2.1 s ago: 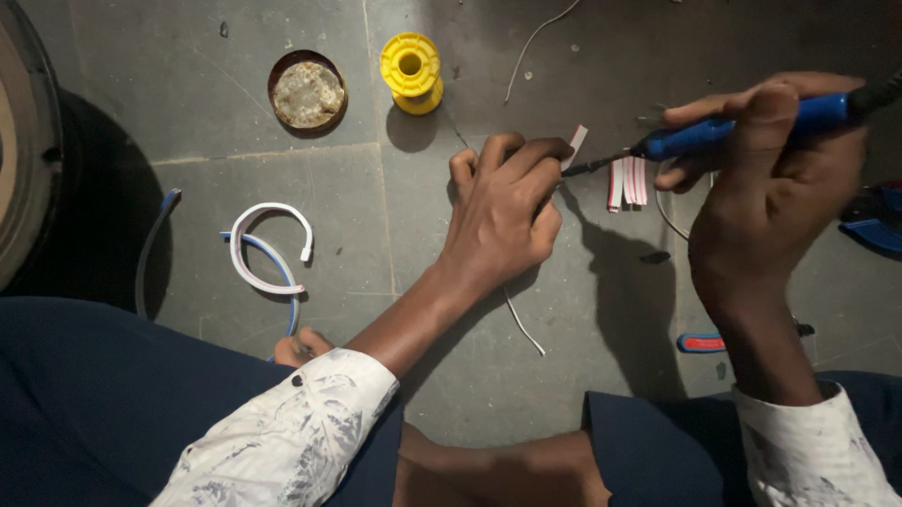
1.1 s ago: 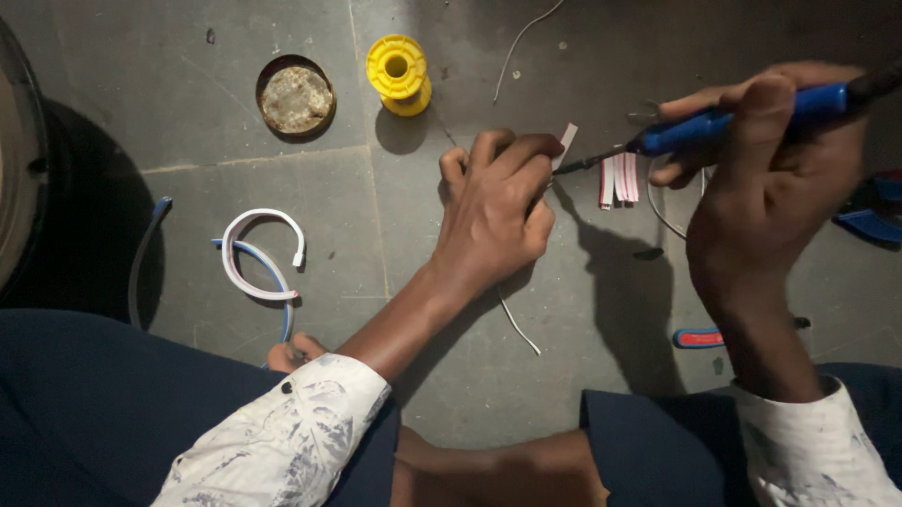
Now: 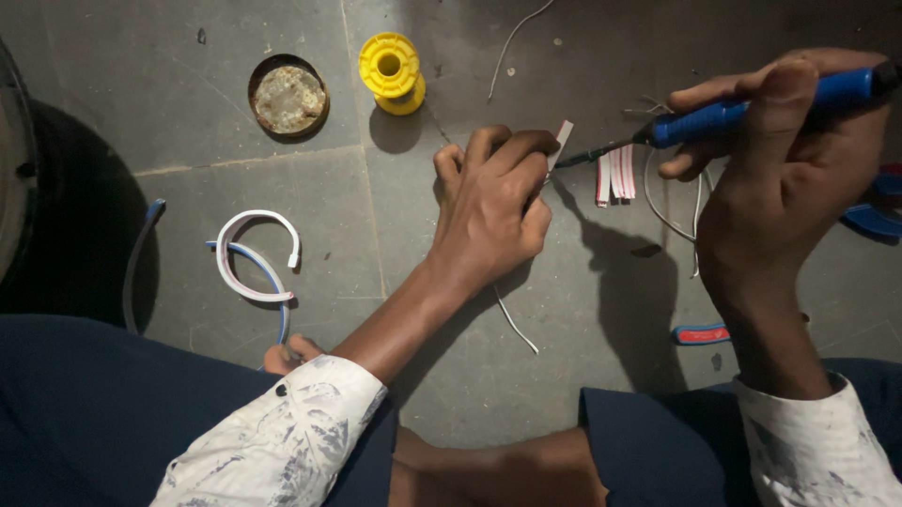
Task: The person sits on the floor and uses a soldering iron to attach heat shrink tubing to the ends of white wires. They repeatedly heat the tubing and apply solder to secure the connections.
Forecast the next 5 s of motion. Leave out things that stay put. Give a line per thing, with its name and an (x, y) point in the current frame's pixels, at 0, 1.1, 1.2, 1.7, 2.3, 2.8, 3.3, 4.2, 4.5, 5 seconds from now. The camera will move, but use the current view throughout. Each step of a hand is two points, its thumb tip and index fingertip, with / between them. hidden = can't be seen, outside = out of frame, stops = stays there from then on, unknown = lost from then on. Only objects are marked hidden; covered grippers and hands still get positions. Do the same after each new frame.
blue soldering iron: (716, 120) (721, 116) (722, 116) (728, 113) (726, 116) (730, 116) (729, 115) (760, 91) (706, 67) (648, 93)
short white and red strip piece: (560, 141) (561, 141) (561, 142) (561, 144) (561, 151) (563, 150) (564, 148) (567, 155) (570, 179) (574, 181)
thin white wire: (500, 300) (502, 299) (502, 299) (498, 296) (496, 295) (501, 295) (503, 293) (503, 300) (524, 341) (530, 341)
left hand: (530, 206)/(540, 179) (529, 205)/(540, 176) (529, 205)/(538, 181) (529, 204)/(537, 179) (527, 203)/(538, 176) (542, 205)/(532, 194) (533, 200)/(538, 179) (535, 209)/(547, 177) (550, 248)/(559, 220) (555, 242)/(562, 223)
right hand: (778, 119)/(757, 92) (780, 117)/(760, 91) (784, 118)/(763, 88) (790, 108)/(769, 92) (793, 117)/(764, 93) (802, 111)/(772, 90) (793, 114)/(768, 93) (880, 97)/(817, 81) (795, 54)/(762, 57) (711, 56)/(683, 73)

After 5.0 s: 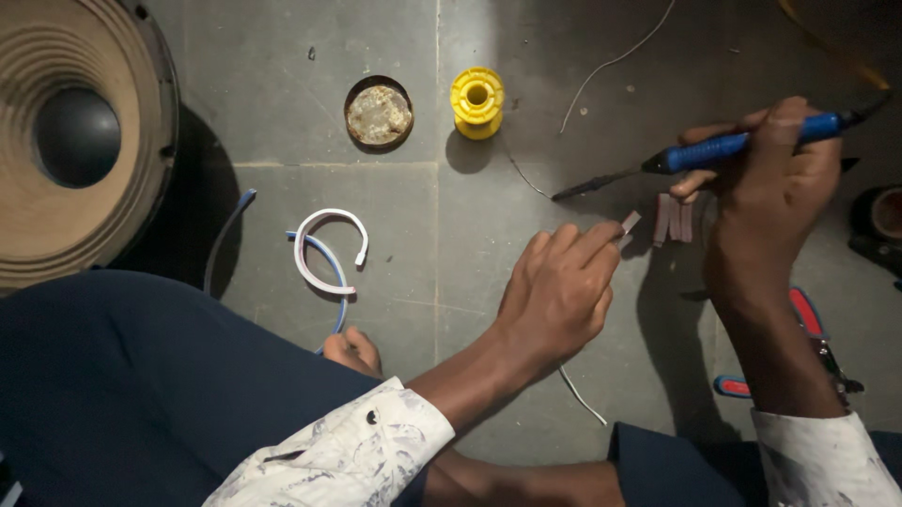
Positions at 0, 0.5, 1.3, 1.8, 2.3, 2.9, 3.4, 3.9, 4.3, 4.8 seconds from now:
blue soldering iron: (713, 149) (709, 150) (844, 131) (836, 130) (828, 134) (807, 198) (801, 196) (794, 196) stops
short white and red strip piece: (627, 224) (628, 224) (636, 223) (608, 190) (623, 194) stops
thin white wire: (565, 375) (565, 376) (547, 346) (524, 320) (534, 319) stops
left hand: (601, 281)/(611, 263) (599, 281)/(610, 262) (595, 268)/(604, 262) (565, 230)/(579, 214) (575, 243)/(602, 211) (575, 235)/(598, 211) (585, 240)/(589, 221) (584, 232)/(592, 216) (587, 234)/(597, 215) (584, 233)/(595, 193)
right hand: (783, 121)/(751, 134) (777, 125)/(742, 136) outside/(894, 135) outside/(900, 128) outside outside/(850, 183) (899, 193)/(847, 185) (888, 194)/(837, 183) (889, 188)/(839, 185) (880, 204)/(831, 188)

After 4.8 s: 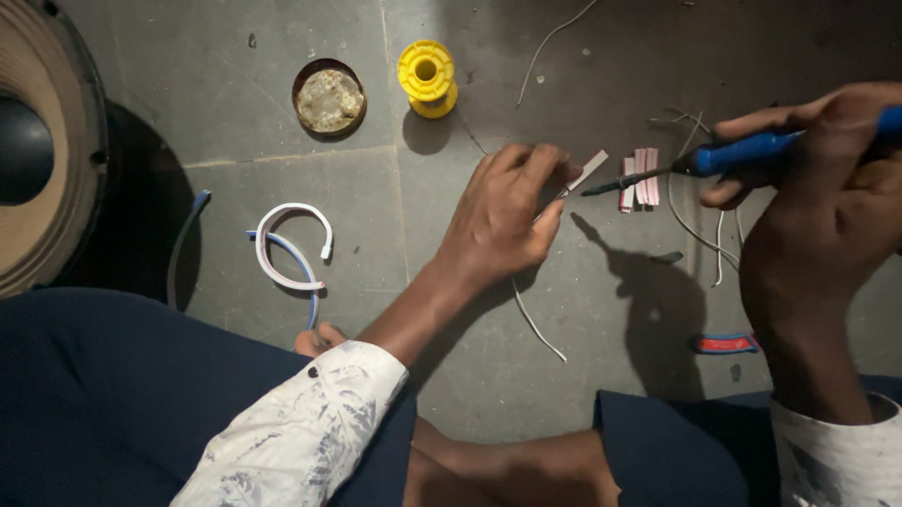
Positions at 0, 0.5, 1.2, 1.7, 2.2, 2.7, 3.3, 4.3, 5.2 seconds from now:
blue soldering iron: (751, 149) (793, 123) (711, 49) (692, 62) (689, 64) (696, 62) (690, 64) (645, 85) (648, 79)
short white and red strip piece: (588, 169) (584, 169) (591, 157) (588, 152) (596, 158) (592, 157) (594, 157) (560, 188) (570, 181)
thin white wire: (517, 296) (524, 308) (532, 292) (534, 293) (536, 294) (536, 296) (536, 295) (506, 305) (501, 289)
left hand: (556, 206)/(563, 164) (549, 215)/(542, 192) (577, 184)/(566, 176) (579, 177)/(574, 166) (584, 179)/(576, 168) (580, 178)/(575, 170) (583, 178)/(577, 170) (542, 210)/(532, 196) (543, 193)/(562, 166)
right hand: (836, 149)/(790, 137) (850, 121)/(843, 109) (649, 136)/(636, 132) (616, 188)/(620, 146) (610, 190)/(617, 154) (613, 186)/(619, 140) (612, 182)/(618, 149) (596, 205)/(577, 160) (604, 204)/(586, 161)

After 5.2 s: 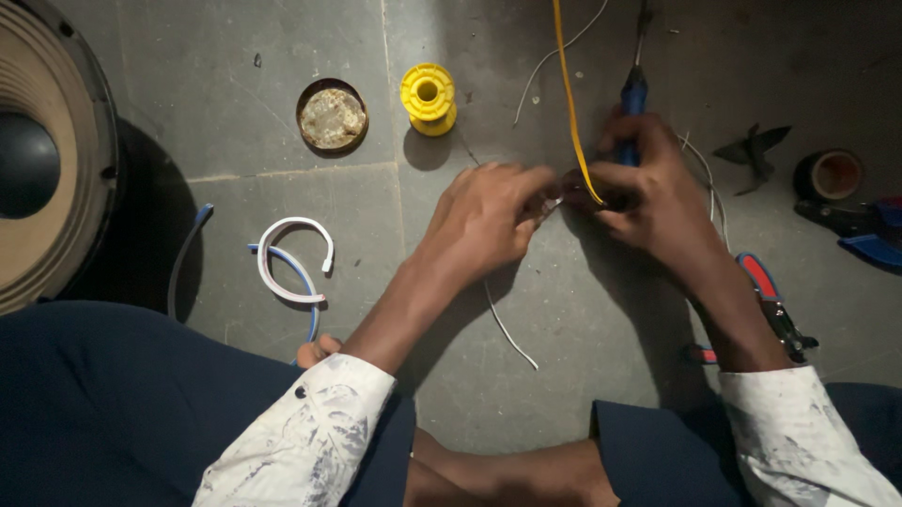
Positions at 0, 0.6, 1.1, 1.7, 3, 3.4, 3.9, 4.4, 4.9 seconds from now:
blue soldering iron: (633, 103) (699, 71) (786, 98) (782, 157) (699, 206) (697, 206) (682, 205) (682, 203) (695, 200)
short white and red strip piece: (560, 199) (576, 184) stops
thin white wire: (492, 304) (492, 303) (492, 311) (497, 322) (502, 340) stops
left hand: (533, 211)/(551, 185) (534, 216)/(560, 194) (538, 223)/(558, 198) stops
right hand: (593, 221)/(574, 180) (624, 166)/(633, 137) (721, 100)/(737, 79) (832, 132)/(779, 144) (729, 204)/(747, 186) (720, 204)/(738, 185) (709, 205)/(728, 185) (702, 201)/(722, 181) (723, 204)/(740, 182)

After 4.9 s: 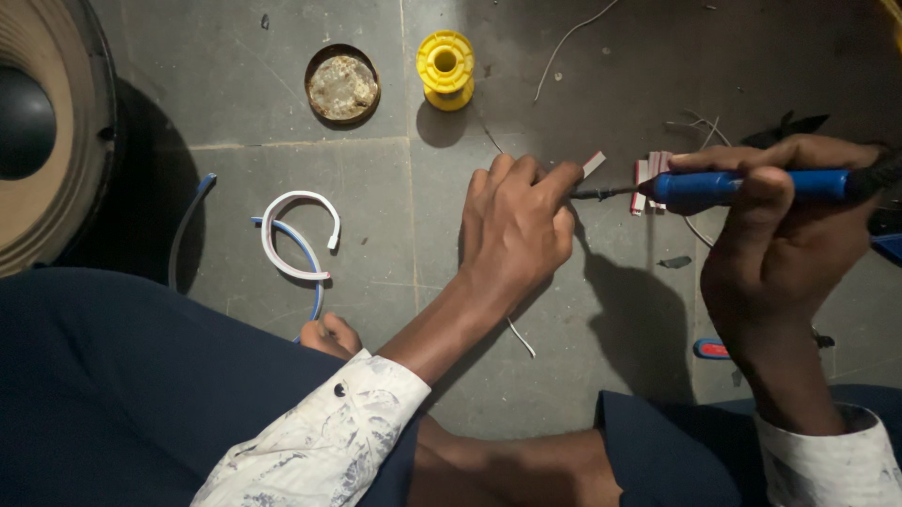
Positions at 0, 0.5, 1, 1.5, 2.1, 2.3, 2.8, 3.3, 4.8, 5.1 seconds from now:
blue soldering iron: (722, 187) (739, 182) (784, 132) (741, 143) (779, 132) (788, 118) (832, 107) (841, 104) (781, 108) (677, 121)
short white and red strip piece: (591, 165) (591, 165) (563, 138) (712, 162) (530, 85) outside outside outside outside hidden
thin white wire: (512, 325) (512, 325) (509, 299) (615, 222) (502, 214) outside (570, 1) stops
short white and red strip piece: (638, 187) (638, 187) (638, 187) (638, 187) (638, 187) (638, 187) (615, 164) (574, 157) (583, 155) (583, 155)
thin white wire: hidden hidden hidden hidden hidden hidden (641, 172) (641, 172) (476, 273) (469, 274)
left hand: (551, 209)/(576, 170) (554, 209)/(574, 173) (541, 165)/(540, 103) (653, 234)/(650, 161) (534, 93)/(499, 45) outside (603, 184)/(598, 147) (551, 175)/(568, 131) (512, 218)/(500, 195) (488, 217)/(480, 201)
right hand: (752, 191)/(771, 170) (777, 185)/(778, 162) (889, 95)/(836, 110) (784, 103)/(741, 125) (890, 60)/(815, 100) outside/(830, 83) outside/(868, 66) outside/(862, 68) outside/(815, 86) (759, 81)/(706, 104)

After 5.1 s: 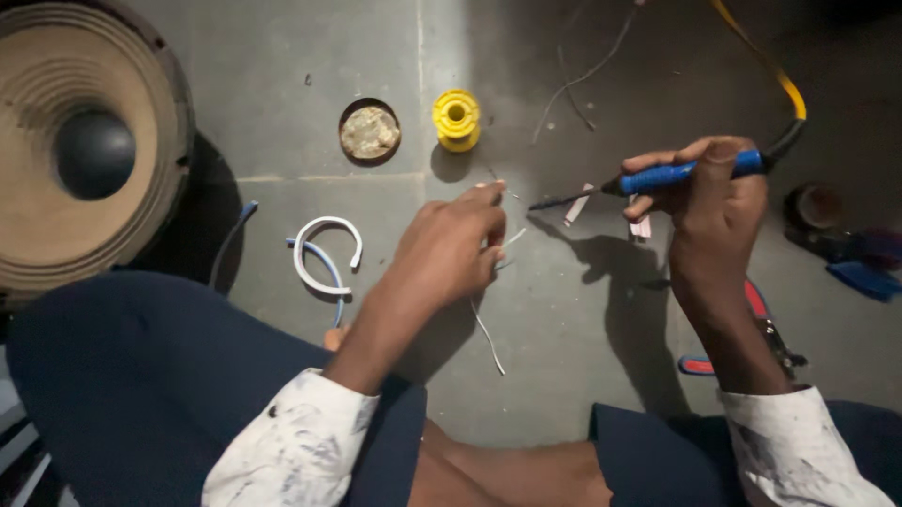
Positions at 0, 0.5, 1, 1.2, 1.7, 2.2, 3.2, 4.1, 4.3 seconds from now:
blue soldering iron: (662, 177) (668, 177) (673, 173) (714, 170) (741, 171) (738, 171) (742, 166) (746, 169) (743, 180)
thin white wire: (476, 310) (485, 325) (495, 328) (498, 310) (498, 315) (483, 307) (551, 230) (539, 260) (542, 258)
left hand: (495, 258)/(488, 242) (510, 265)/(507, 253) (514, 257)/(508, 245) (522, 242)/(513, 230) (529, 239)/(524, 242) (535, 244)/(535, 249) (542, 235)/(535, 233) (555, 251)/(571, 211) (559, 248)/(567, 222)
right hand: (729, 147)/(687, 164) (736, 153)/(688, 169) (745, 154)/(691, 169) (803, 154)/(741, 167) (836, 149)/(767, 166) (831, 148)/(762, 162) (829, 149)/(769, 158) (842, 169)/(781, 163) (825, 178)/(779, 167)

